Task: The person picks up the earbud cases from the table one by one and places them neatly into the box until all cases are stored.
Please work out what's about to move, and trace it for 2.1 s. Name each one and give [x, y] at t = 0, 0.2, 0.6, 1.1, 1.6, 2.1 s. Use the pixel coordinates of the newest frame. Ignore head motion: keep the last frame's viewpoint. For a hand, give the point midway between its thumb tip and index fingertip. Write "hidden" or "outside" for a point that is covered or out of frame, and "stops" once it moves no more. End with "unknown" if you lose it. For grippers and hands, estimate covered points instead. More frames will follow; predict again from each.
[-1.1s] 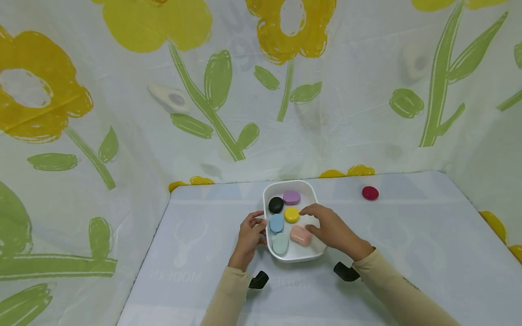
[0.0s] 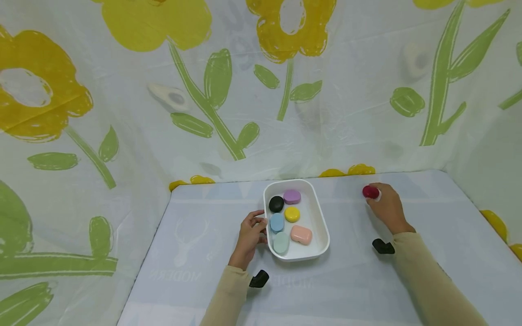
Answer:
round red earbud case: [370, 192] [370, 192] [366, 195] [346, 200] [321, 204] [301, 231]
right hand: [369, 193] [369, 194] [363, 196] [342, 201] [317, 207] [296, 234]

